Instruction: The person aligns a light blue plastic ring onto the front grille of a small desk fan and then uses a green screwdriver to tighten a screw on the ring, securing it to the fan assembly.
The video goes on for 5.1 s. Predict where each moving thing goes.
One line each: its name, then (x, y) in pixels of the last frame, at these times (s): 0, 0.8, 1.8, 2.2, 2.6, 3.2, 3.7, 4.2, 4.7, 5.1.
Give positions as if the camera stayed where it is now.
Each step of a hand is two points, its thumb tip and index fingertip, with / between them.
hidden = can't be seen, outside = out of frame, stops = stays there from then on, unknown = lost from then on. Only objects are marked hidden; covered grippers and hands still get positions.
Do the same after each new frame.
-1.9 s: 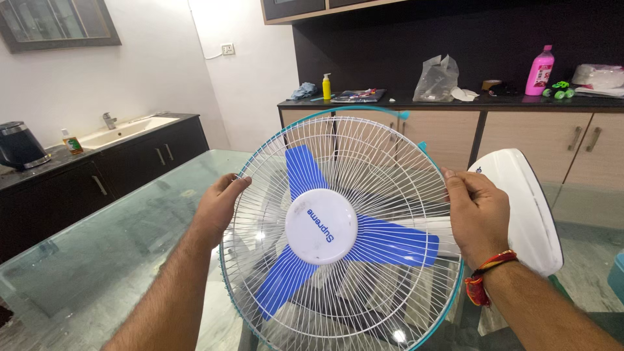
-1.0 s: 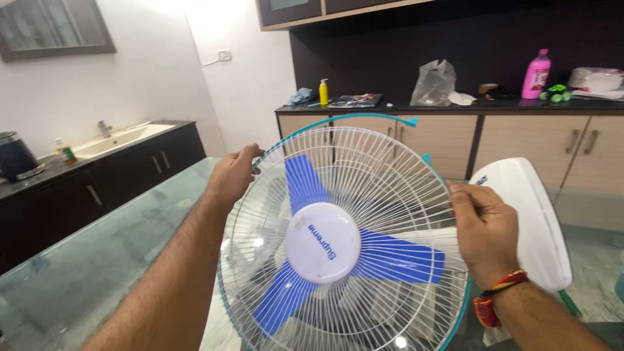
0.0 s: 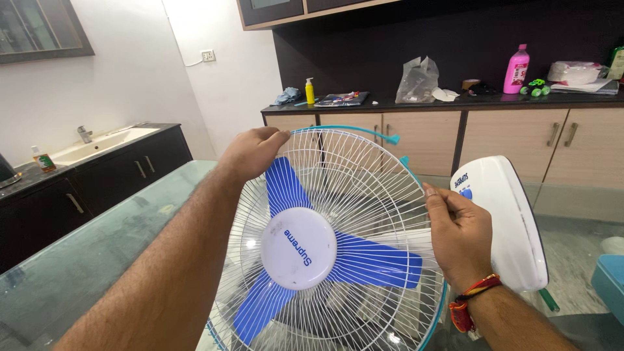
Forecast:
light blue plastic ring: (443, 300) (445, 304) (443, 286) (441, 278) (439, 275) (440, 269) (442, 263) (441, 260) (437, 257) (430, 255)
left hand: (284, 132)/(279, 136) (367, 139)/(363, 138) (375, 152)/(375, 157) (380, 168)/(378, 142) (375, 166)/(386, 139) (356, 154)/(372, 139) (364, 145)/(370, 132) (365, 147)/(373, 134) (397, 168)/(383, 135) (401, 170)/(381, 136)
right hand: (428, 193)/(420, 191) (428, 194)/(419, 194) (411, 184)/(402, 173) (409, 177)/(399, 168) (402, 175)/(396, 169) (395, 170)/(393, 161) (389, 159)/(389, 151) (385, 150)/(387, 148) (393, 154)/(394, 147) (391, 153)/(395, 144)

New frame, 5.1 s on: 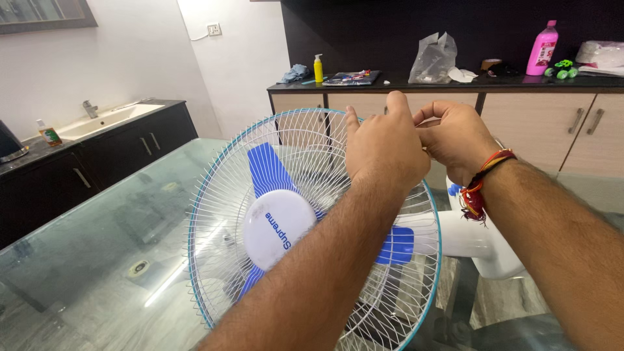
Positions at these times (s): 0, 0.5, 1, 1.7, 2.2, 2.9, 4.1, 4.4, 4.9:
white desk fan with blue blades: (333, 232) (332, 234) (333, 232) (334, 235) (333, 236) (347, 240) (354, 240) stops
light blue plastic ring: (439, 242) (438, 244) (435, 242) (418, 251) (388, 254) (376, 253) (377, 250) (376, 251) (371, 253)
left hand: (414, 153)/(395, 117) (418, 148)/(403, 120) (402, 139)/(398, 116) (405, 159)/(405, 142) (390, 173)/(378, 162) (380, 161)/(361, 156) (380, 164)/(361, 162) (379, 166)/(360, 164) (386, 167)/(369, 161)
right hand: (404, 136)/(409, 126) (412, 137)/(413, 132) (429, 152)/(426, 134) (489, 205)/(484, 166) (459, 224)/(477, 187) (470, 225)/(466, 196) outside/(621, 277) outside/(623, 299) outside/(609, 281)

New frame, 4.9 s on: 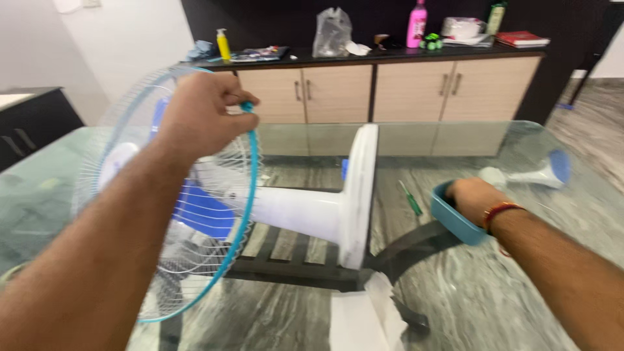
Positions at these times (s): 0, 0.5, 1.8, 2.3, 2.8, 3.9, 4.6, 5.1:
small metal screw: hidden hidden (270, 127) (262, 120) (256, 120) hidden (251, 114) hidden
left hand: (252, 121)/(234, 117) (248, 117)/(244, 107) (254, 121)/(225, 116) (252, 118)/(224, 118) (235, 109)/(223, 113) (243, 112)/(222, 112) (234, 113)/(220, 116) (241, 112)/(222, 113)
right hand: (459, 206)/(449, 197) (459, 205)/(449, 200) (274, 130)/(276, 128) (266, 122)/(270, 122) (257, 126)/(259, 125) (258, 122)/(260, 127) (253, 119)/(254, 114) (252, 110)/(258, 112)

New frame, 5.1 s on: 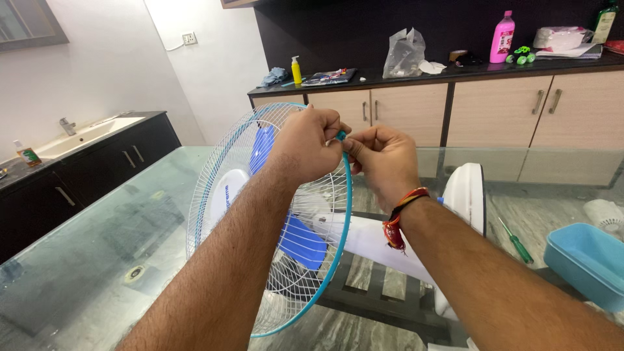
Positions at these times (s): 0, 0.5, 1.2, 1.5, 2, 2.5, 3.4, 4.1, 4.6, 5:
light blue plastic ring: (347, 224) (341, 224) (331, 226) (335, 227) (334, 226) (340, 226) (341, 215) stops
right hand: (344, 141)/(348, 143) (358, 125)/(347, 141) (563, 196)/(562, 207) (595, 261)/(578, 247) (569, 255)/(560, 251) (558, 201)/(561, 196) (339, 127)/(330, 113) (346, 129)/(333, 115) (362, 122)/(348, 101) (393, 129)/(373, 96)

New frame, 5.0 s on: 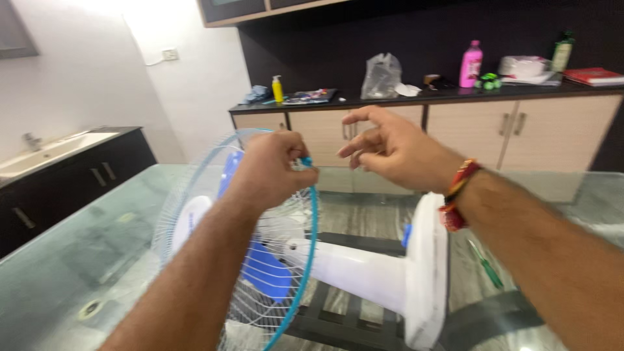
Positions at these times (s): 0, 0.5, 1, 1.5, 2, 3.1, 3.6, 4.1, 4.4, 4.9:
green screwdriver: (486, 265) (486, 265) (479, 262) (369, 202) (334, 207) (330, 201) (334, 198) (332, 200) stops
left hand: (310, 177)/(296, 165) (306, 176)/(285, 169) (309, 175)/(287, 170) (307, 173)/(285, 169) (310, 172)/(283, 169) stops
right hand: (367, 158)/(347, 125) (500, 264)/(504, 267) (489, 283)/(488, 276) (376, 219)/(377, 206) (335, 221)/(340, 212) (325, 206)/(332, 214) (335, 207)/(340, 213) (336, 201)/(338, 212) (336, 202)/(338, 213) (335, 197)/(336, 208)

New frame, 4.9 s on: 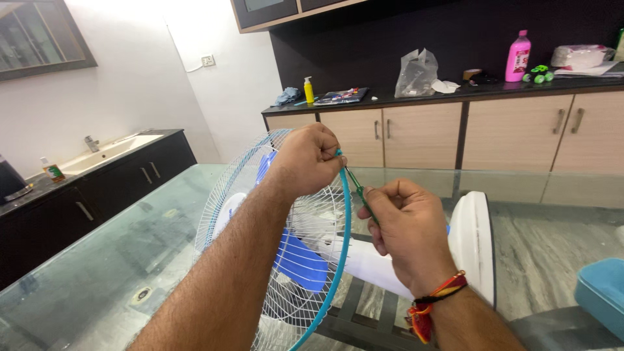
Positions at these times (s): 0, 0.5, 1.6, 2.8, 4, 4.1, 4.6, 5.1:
left hand: (342, 163)/(314, 166) (336, 161)/(312, 165) (336, 166)/(313, 164) stops
right hand: (367, 189)/(368, 200) (364, 197)/(370, 195) (366, 198)/(373, 202) (365, 197)/(372, 204) (359, 190)/(363, 199) (363, 189)/(363, 205) (355, 197)/(359, 202) (357, 195)/(362, 198)

